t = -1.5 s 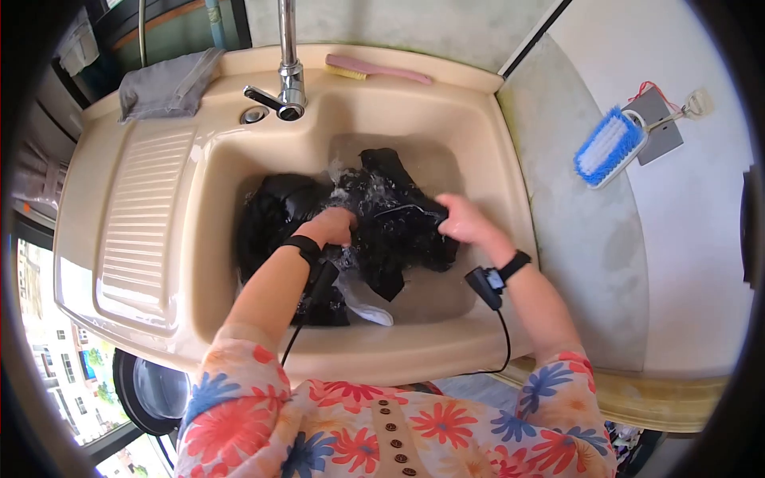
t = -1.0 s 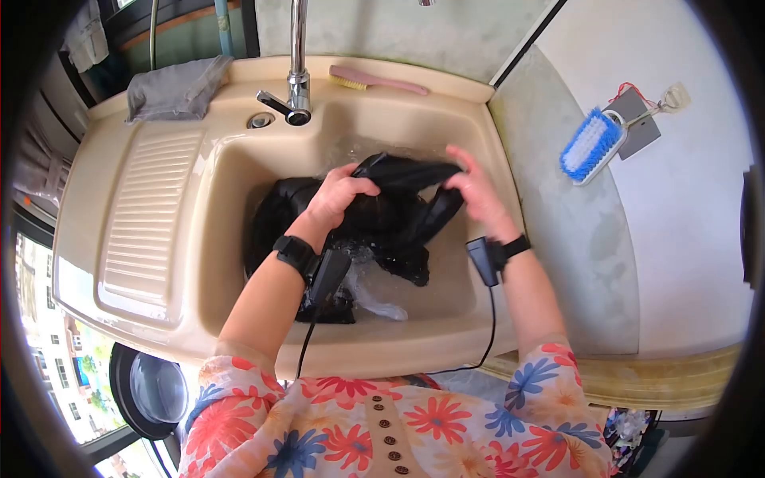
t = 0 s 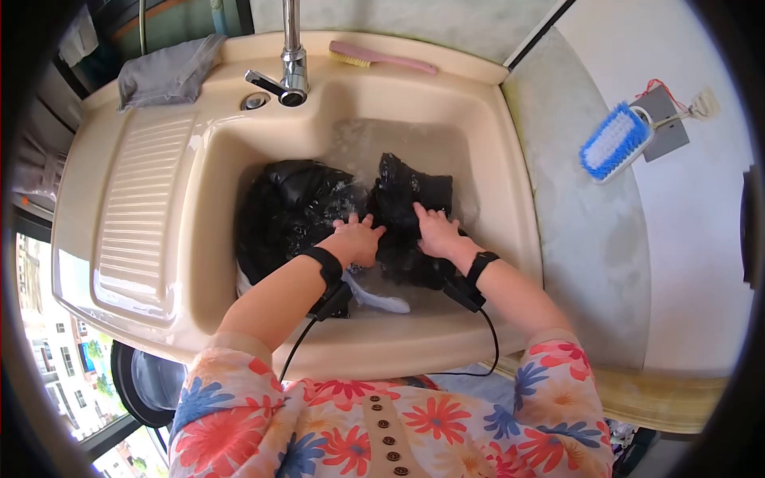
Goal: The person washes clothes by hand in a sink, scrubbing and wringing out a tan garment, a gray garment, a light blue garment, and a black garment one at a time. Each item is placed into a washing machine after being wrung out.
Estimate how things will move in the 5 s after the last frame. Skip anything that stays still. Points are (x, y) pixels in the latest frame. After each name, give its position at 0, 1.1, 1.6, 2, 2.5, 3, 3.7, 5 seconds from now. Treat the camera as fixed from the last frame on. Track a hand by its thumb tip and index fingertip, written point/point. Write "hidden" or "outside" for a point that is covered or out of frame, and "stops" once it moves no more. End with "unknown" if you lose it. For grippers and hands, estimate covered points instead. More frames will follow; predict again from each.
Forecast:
plain black garment: (410, 221) (419, 192) (446, 194) (420, 219) (411, 235) (401, 236) (419, 193) (384, 239)
left hand: (368, 262)/(380, 229) (336, 186)/(379, 222) (373, 192)/(396, 185) (368, 209)/(395, 202) (415, 265)/(414, 215) (401, 255)/(408, 252) (363, 200)/(400, 199) (379, 268)/(366, 257)
right hand: (425, 238)/(420, 203) (519, 195)/(497, 133) (543, 156)/(532, 135) (449, 208)/(423, 197) (442, 171)/(431, 170) (415, 188)/(409, 186) (488, 147)/(451, 141) (390, 209)/(388, 212)

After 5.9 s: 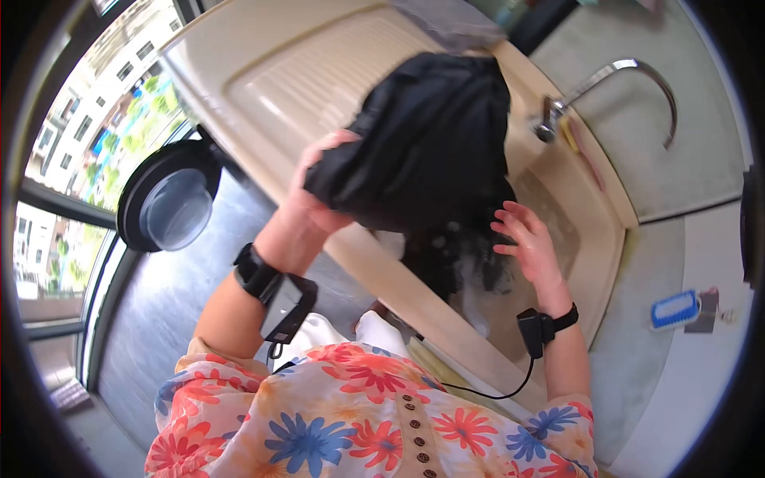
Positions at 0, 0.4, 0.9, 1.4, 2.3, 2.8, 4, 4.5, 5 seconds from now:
plain black garment: (421, 141) (148, 215) (232, 176) hidden hidden hidden hidden hidden hidden
black shorts with a rainbow patch: hidden hidden hidden hidden hidden hidden (500, 253) (519, 235) (513, 239)
large black garment: (448, 257) (448, 257) (448, 257) (448, 257) (497, 232) (516, 234) (525, 306) stops
left hand: (342, 135)/(366, 135) (125, 248)/(136, 228) (246, 182)/(249, 178) (228, 196)/(237, 192) (506, 158)/(506, 151) (487, 236)/(475, 217) (509, 236)/(514, 218) (533, 210)/(517, 195) (526, 207)/(516, 217)
right hand: (510, 213)/(504, 205) (326, 185)/(332, 149) (332, 175)/(344, 147) (330, 179)/(338, 142) (510, 257)/(506, 244) (490, 269)/(499, 245) (527, 259)/(532, 254) (545, 244)/(544, 242) (535, 221)/(534, 224)

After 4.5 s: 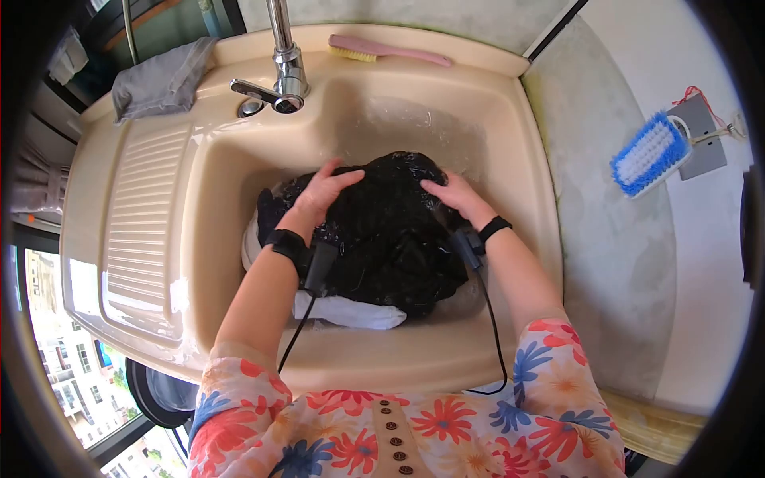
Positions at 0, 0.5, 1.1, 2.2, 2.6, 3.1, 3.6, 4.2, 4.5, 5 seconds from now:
black shorts with a rainbow patch: (382, 203) (376, 215) (385, 215) (380, 214) (376, 217) (384, 225) (367, 232) (390, 231) (399, 185) (415, 110)
left hand: (362, 178)/(346, 168) (358, 177)/(363, 191) (359, 204)/(346, 203) (364, 209)/(352, 196) (362, 173)/(366, 177) (363, 211)/(352, 194) (280, 240)/(274, 232) (361, 223)/(358, 207) (323, 163)/(328, 142) (306, 71)/(318, 26)
right hand: (422, 184)/(428, 174) (383, 179)/(392, 174) (431, 185)/(441, 174) (411, 191)/(417, 182) (380, 178)/(382, 173) (423, 181)/(431, 175) (437, 197)/(440, 192) (449, 202)/(444, 195) (505, 144)/(494, 132) (559, 83)/(554, 51)

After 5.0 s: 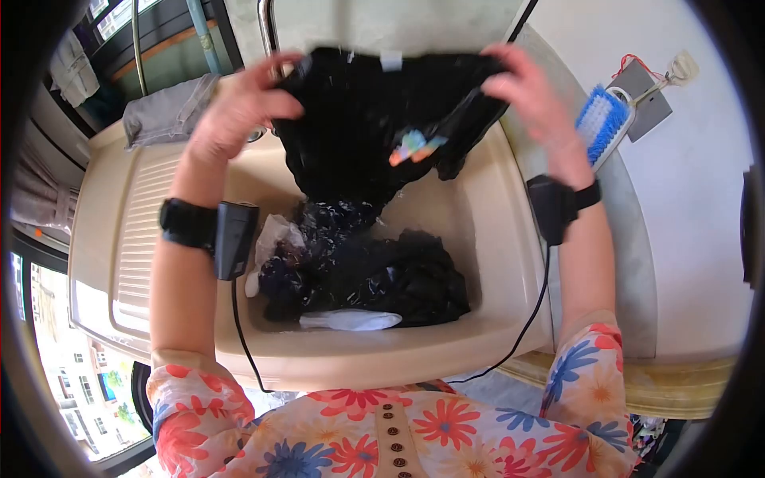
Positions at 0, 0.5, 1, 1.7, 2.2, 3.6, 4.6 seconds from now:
black shorts with a rainbow patch: (377, 119) (380, 204) (387, 169) (363, 213) (427, 125) (413, 152) (390, 198)
left hand: (297, 97)/(303, 64) (379, 240)/(362, 232) (338, 143)/(354, 150) (295, 237)/(303, 228) (281, 244)/(288, 237) stops
right hand: (488, 81)/(484, 58) (410, 235)/(404, 231) (447, 134)/(435, 140) (407, 228)/(402, 219) outside (457, 90)/(450, 88) (409, 199)/(408, 189)

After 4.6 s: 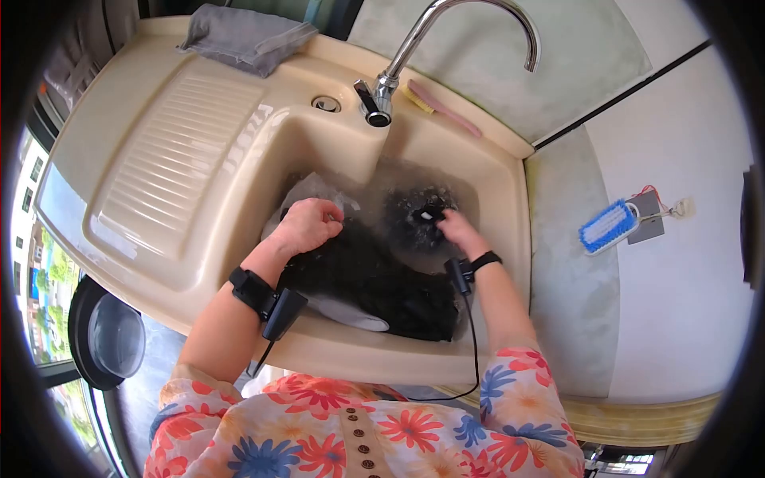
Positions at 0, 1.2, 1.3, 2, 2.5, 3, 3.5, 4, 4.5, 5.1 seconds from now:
black shorts with a rainbow patch: (421, 217) (496, 125) (485, 120) (408, 200) (427, 188) (427, 192) (425, 232) (436, 240) (418, 221) (430, 194)
left hand: (335, 227)/(336, 219) (422, 232)/(405, 174) (432, 218)/(405, 173) (397, 194)/(402, 171) (438, 223)/(418, 157) (413, 253)/(428, 219) (407, 275)/(405, 258) (396, 283)/(421, 260) (402, 254)/(389, 223) (355, 180)/(404, 192)
right hand: (439, 224)/(438, 216) (662, 57)/(640, 35) (654, 52)/(632, 32) (434, 239)/(452, 191) (417, 203)/(419, 184) (477, 207)/(450, 189) (445, 203)/(442, 196) (495, 235)/(455, 194) (433, 200)/(447, 182) (446, 202)/(478, 161)

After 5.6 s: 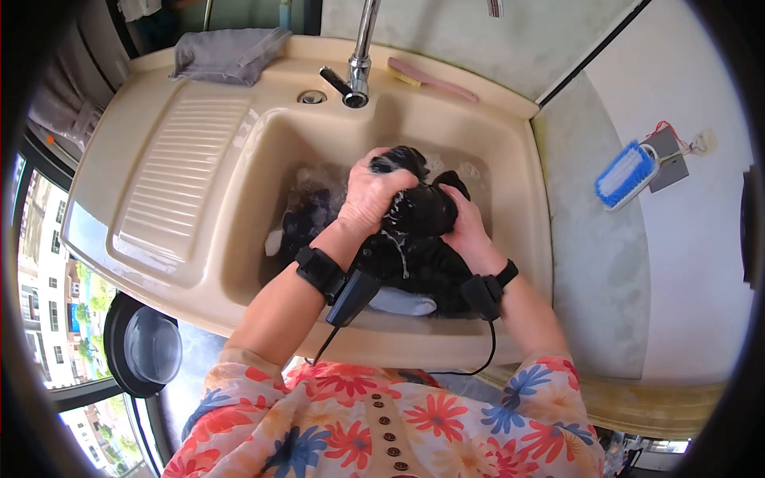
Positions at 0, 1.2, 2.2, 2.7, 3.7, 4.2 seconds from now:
black shorts with a rainbow patch: (416, 201) (375, 183) (169, 371) hidden hidden hidden
large black garment: (440, 272) (440, 272) hidden hidden (434, 270) (424, 240)
left hand: (408, 173)/(403, 156) (307, 160)/(324, 166) (159, 391)/(163, 379) (192, 282)/(196, 279) (112, 238)/(117, 222) (356, 226)/(351, 217)
right hand: (446, 187)/(437, 187) (441, 171)/(431, 155) (182, 275)/(168, 258) (184, 273)/(172, 254) (437, 278)/(437, 243) (462, 213)/(457, 197)

